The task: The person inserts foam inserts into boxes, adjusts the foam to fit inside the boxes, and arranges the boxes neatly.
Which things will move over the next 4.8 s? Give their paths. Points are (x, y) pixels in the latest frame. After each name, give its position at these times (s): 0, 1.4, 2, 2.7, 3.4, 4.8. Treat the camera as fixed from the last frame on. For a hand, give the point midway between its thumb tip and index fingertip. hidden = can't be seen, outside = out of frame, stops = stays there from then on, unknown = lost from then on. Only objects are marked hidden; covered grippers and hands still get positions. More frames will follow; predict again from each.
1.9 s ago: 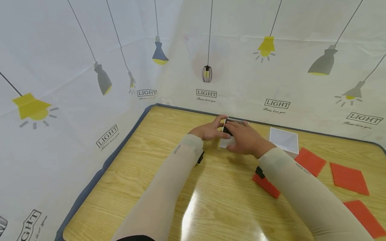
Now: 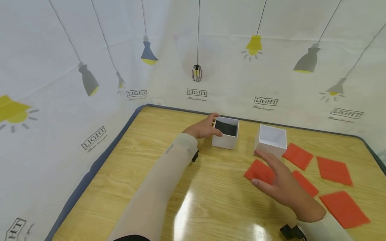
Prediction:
left hand: (220, 124) (265, 130) stops
right hand: (249, 162) (268, 166) (266, 168) (267, 174) (266, 179) (273, 173)

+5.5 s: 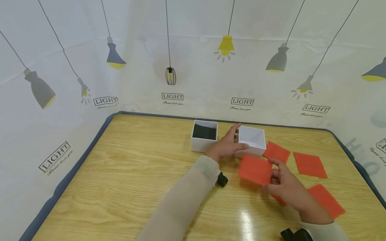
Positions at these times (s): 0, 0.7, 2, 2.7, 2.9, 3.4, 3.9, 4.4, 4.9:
red foam square: (255, 169) (265, 159) (254, 136) (254, 135) (253, 135) (252, 136) stops
right hand: (261, 168) (271, 160) (262, 134) (254, 140) (253, 141) (253, 141) (246, 143) (246, 146) (246, 149)

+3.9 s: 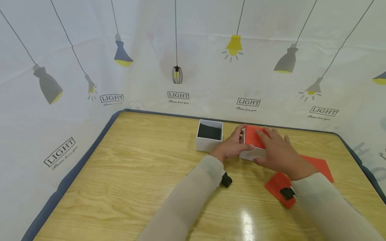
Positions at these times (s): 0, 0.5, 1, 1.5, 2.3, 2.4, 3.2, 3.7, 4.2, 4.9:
right hand: (252, 144) (252, 147) (251, 150) (252, 150) (254, 151) (254, 152) (254, 148) (252, 153) stops

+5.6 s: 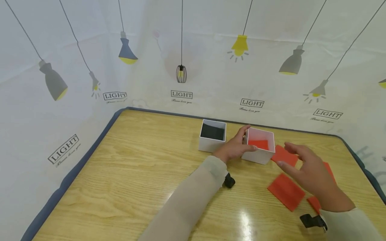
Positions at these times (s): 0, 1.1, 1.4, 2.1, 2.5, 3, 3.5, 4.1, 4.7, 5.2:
red foam square: (286, 191) (286, 191) (286, 191) (287, 190) (286, 190) (290, 186) (291, 185) (291, 185) (293, 180) (294, 176)
right hand: (276, 151) (291, 181) (290, 186) (287, 192) (287, 193) (291, 188) (292, 183) (293, 183) (296, 178) (297, 176)

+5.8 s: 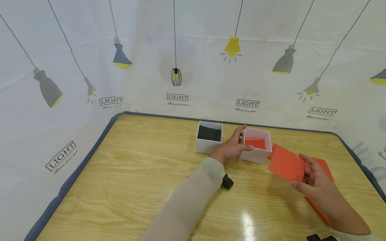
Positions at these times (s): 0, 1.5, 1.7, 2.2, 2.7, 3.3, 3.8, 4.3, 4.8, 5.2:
red foam square: (287, 164) (262, 136) (260, 136) (258, 137) (258, 137) (257, 137) (257, 137) (255, 137) stops
right hand: (291, 163) (266, 134) (264, 134) (261, 136) (260, 137) (258, 148) (256, 149) (250, 147) (249, 150) (253, 151)

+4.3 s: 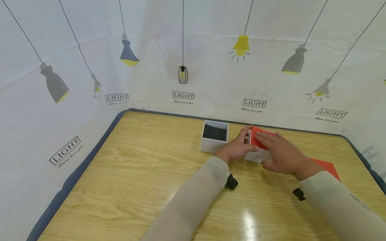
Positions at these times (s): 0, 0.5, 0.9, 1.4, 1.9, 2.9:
right hand: (256, 148) (255, 151) (259, 152) (258, 153) (257, 154) (296, 145)

